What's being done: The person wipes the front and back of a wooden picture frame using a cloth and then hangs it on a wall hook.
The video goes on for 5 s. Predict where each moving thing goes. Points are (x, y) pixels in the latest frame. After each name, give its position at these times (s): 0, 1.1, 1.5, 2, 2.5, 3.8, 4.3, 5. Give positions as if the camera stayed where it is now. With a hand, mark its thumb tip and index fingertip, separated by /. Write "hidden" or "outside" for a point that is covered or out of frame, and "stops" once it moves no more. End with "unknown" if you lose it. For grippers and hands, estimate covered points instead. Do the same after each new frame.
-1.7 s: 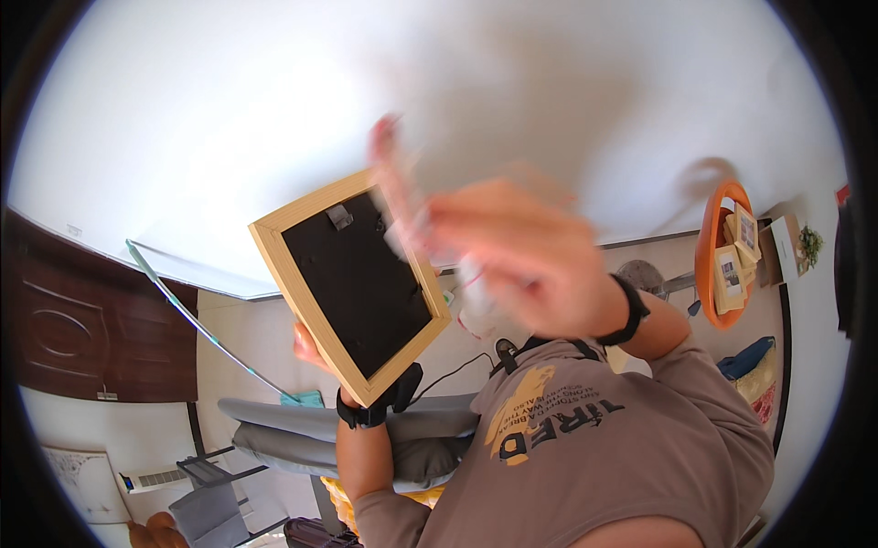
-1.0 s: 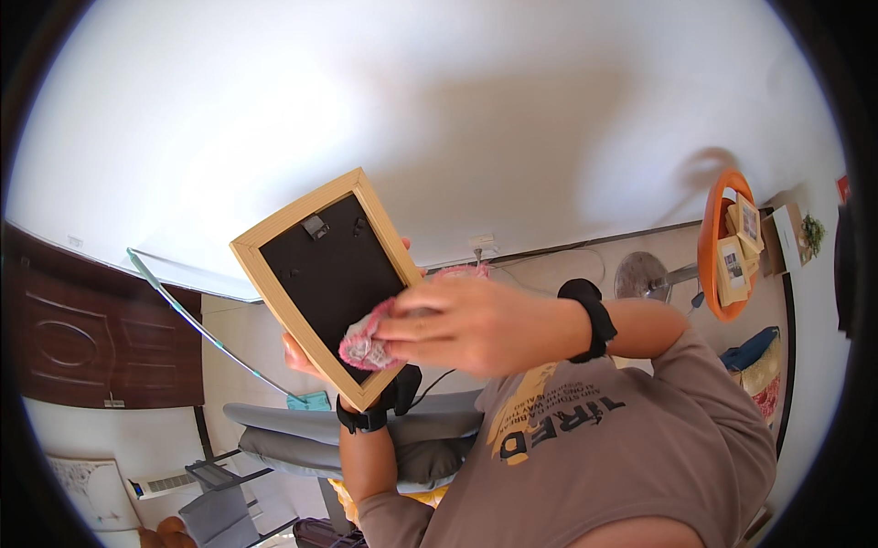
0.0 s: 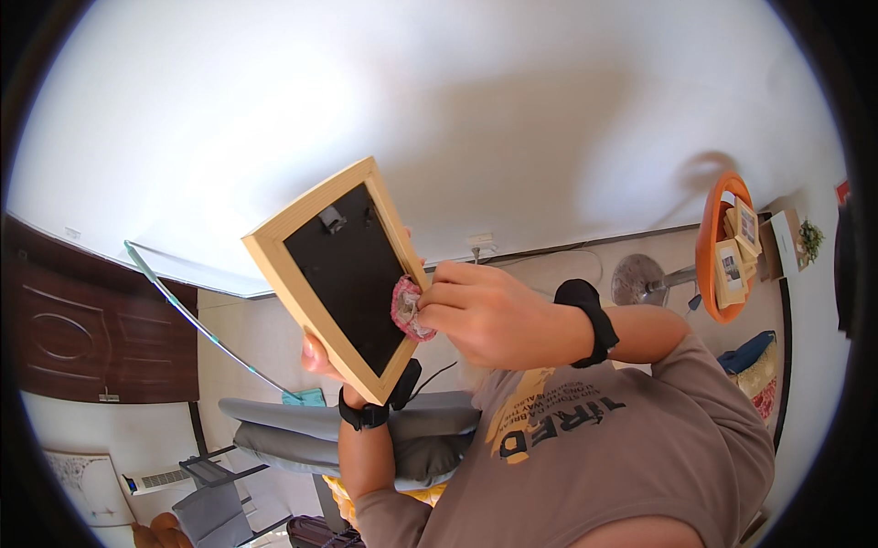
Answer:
white cloth with pink trim: (412, 310) (362, 289) (396, 204) (534, 231) (538, 274) (744, 307) (735, 261) (699, 163)
wooden frame with white cartoon picture: (340, 279) (355, 280) (363, 288) (337, 277) (370, 263) (733, 263) stops
left hand: (290, 337)/(346, 232) (302, 347)/(360, 255) (304, 355)/(356, 266) (297, 344)/(328, 266) (406, 283)/(327, 243) (496, 4)/outside outside unknown
right hand: (453, 339)/(427, 327) (422, 324)/(388, 308) (447, 257)/(407, 235) (558, 200)/(532, 154) (439, 350)/(439, 287) (743, 283)/(740, 278) (724, 298)/(725, 297) (698, 152)/(686, 150)

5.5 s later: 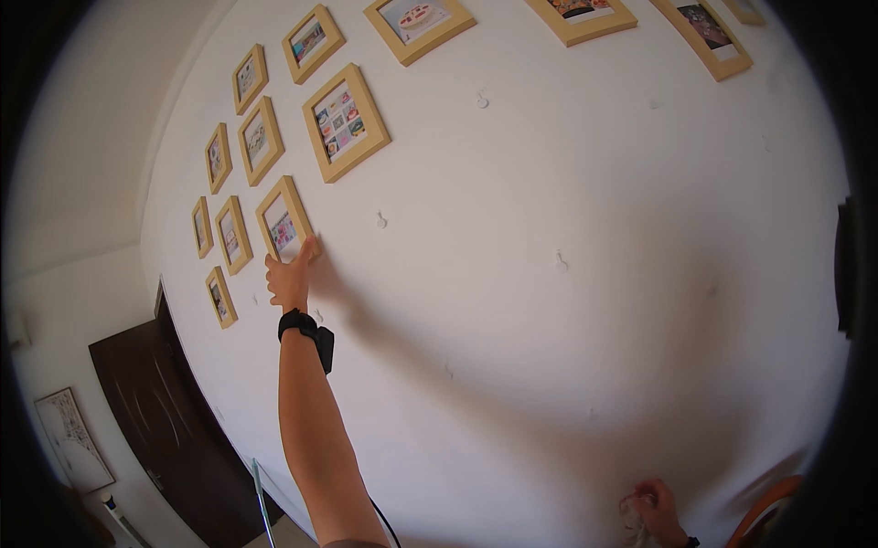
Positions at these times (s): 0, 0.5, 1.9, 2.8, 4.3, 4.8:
white cloth with pink trim: (635, 518) (631, 519) outside outside outside outside
wooden frame with colorful picture: (285, 223) (282, 229) (450, 542) outside stops
left hand: (310, 244)/(265, 262) (303, 242)/(255, 260) outside/(433, 539) outside outside outside
right hand: (637, 498)/(636, 491) (631, 493)/(635, 487) outside/(579, 545) outside outside outside

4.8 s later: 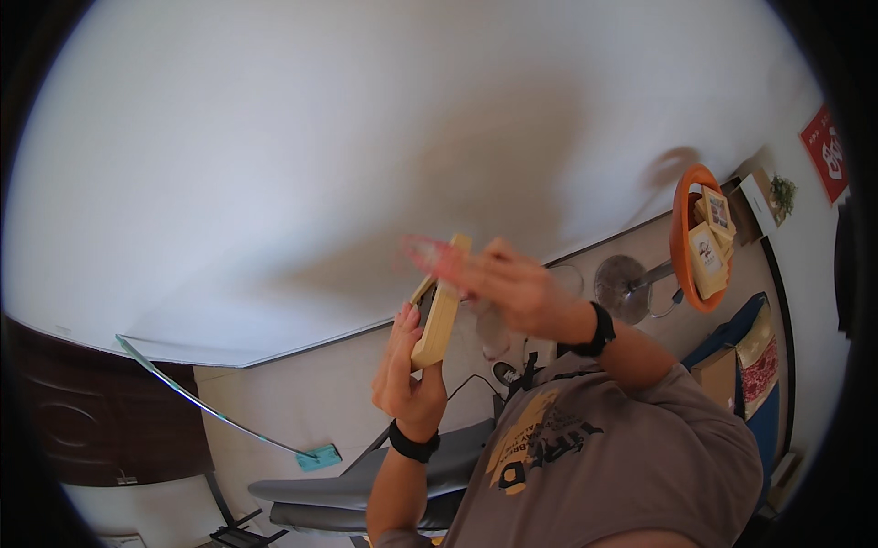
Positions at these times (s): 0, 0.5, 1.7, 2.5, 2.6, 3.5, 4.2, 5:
white cloth with pink trim: (453, 274) (533, 251) (508, 297) (453, 291) (445, 317) (467, 284) (502, 266) (465, 307)
wooden frame with colorful picture: (439, 307) (420, 301) (428, 301) (435, 293) (437, 289) (442, 280) (442, 303) (415, 316)
left hand: (432, 336)/(411, 317) (417, 344)/(393, 326) (425, 339)/(402, 323) (431, 342)/(408, 319) (432, 337)/(409, 314) (434, 341)/(411, 321) (435, 348)/(414, 330) (417, 361)/(391, 345)
right hand: (476, 300)/(446, 268) (557, 198)/(533, 184) (572, 336)/(549, 271) (460, 346)/(436, 344) (464, 363)/(440, 361) (466, 347)/(442, 340) (511, 309)/(495, 289) (480, 277)/(457, 239)

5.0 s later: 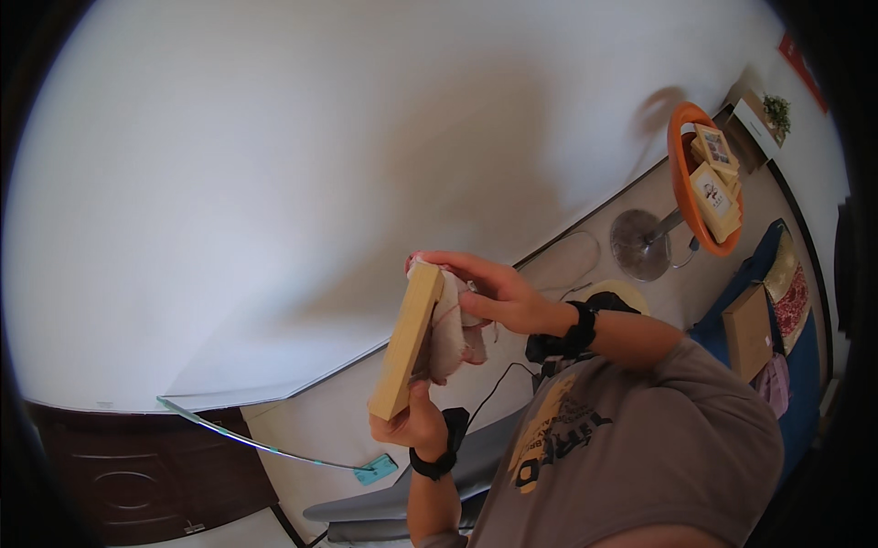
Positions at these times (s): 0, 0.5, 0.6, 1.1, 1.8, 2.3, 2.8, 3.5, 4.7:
white cloth with pink trim: (453, 322) (482, 254) (482, 263) (447, 307) (471, 256) (512, 248) (494, 252) (474, 244) (529, 234)
wooden frame with colorful picture: (407, 340) (435, 336) (435, 344) (452, 313) (451, 329) (455, 333) (474, 335) (445, 327) (409, 343)
left hand: (420, 380)/(394, 369) (429, 365)/(375, 339) (434, 360)/(402, 333) (436, 368)/(416, 352) (434, 401)/(411, 377) (466, 363)/(415, 335) (463, 369)/(444, 359) (426, 380)/(405, 355) (358, 390)/(359, 362)
right hand: (461, 290)/(431, 257) (469, 323)/(435, 300) (470, 336)/(433, 319) (461, 358)/(438, 358) (516, 245)/(482, 222) (488, 317)/(466, 287) (523, 282)/(494, 267) (502, 284)/(473, 275) (563, 227)/(530, 193)

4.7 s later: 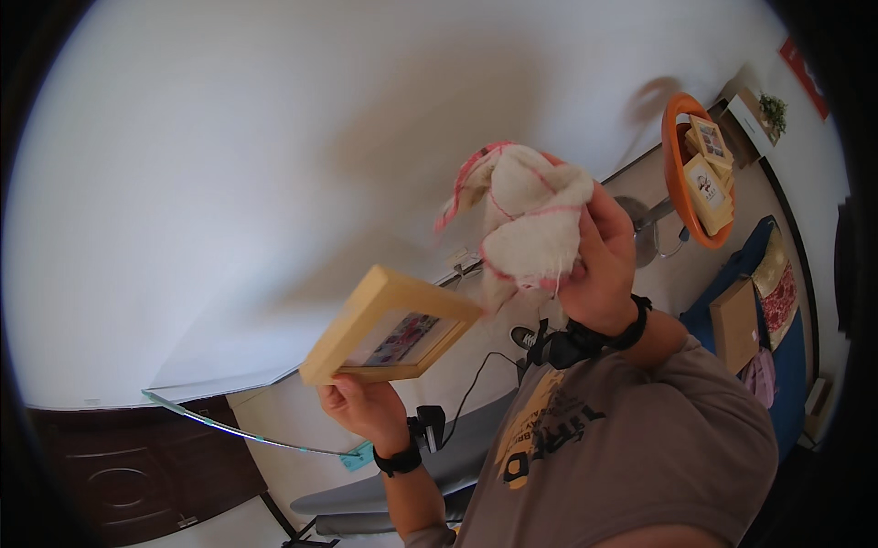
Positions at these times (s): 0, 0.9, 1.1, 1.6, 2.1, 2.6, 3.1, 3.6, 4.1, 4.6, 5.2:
white cloth with pink trim: (524, 219) (443, 292) (469, 299) (399, 286) (393, 312) (416, 300) (370, 277) (393, 296) (455, 306) (471, 280) (479, 248)
wooden frame with colorful picture: (391, 333) (384, 331) (348, 329) (358, 326) (367, 313) (358, 326) (370, 337) (372, 328) (382, 310) (445, 323) (437, 311)
left hand: (338, 384)/(339, 353) (323, 385)/(320, 353) (296, 382)/(299, 353) (331, 369)/(336, 346) (337, 362)/(343, 340) (316, 368)/(322, 346) (344, 360)/(344, 339) (338, 369)/(341, 346) (350, 367)/(338, 343) (450, 345)/(420, 311) (435, 336)/(416, 320)
right hand: (563, 213)/(526, 174) (464, 312)/(443, 272) (481, 314)/(459, 292) (394, 361)/(359, 331) (389, 367)/(357, 345) (444, 332)/(419, 333) (381, 332)/(346, 303) (415, 313)/(386, 275) (441, 292)/(431, 263) (480, 308)/(458, 296) (485, 270)/(461, 235)

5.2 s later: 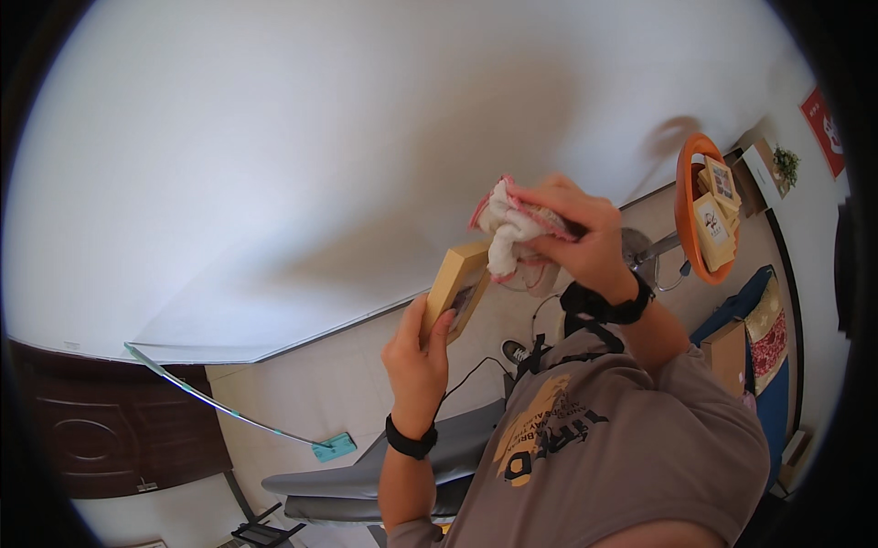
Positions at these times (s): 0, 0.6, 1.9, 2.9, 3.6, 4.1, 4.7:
white cloth with pink trim: (514, 230) (494, 229) (463, 261) (500, 272) (461, 303) (436, 347) (442, 342)
wooden frame with colorful picture: (457, 292) (438, 279) (414, 282) (390, 275) (374, 289) (342, 331) (365, 336)
left hand: (450, 317)/(435, 299) (427, 309)/(416, 289) (391, 314)/(380, 293) (356, 325)/(361, 300) (417, 336)/(320, 290) (322, 361)/(300, 307) (295, 352)/(345, 282)
right hand: (515, 253)/(501, 214) (494, 260)/(487, 236) (477, 280)/(464, 251) (490, 251)/(467, 220) (444, 325)/(431, 274) (450, 374)/(420, 345) (473, 383)/(453, 387)

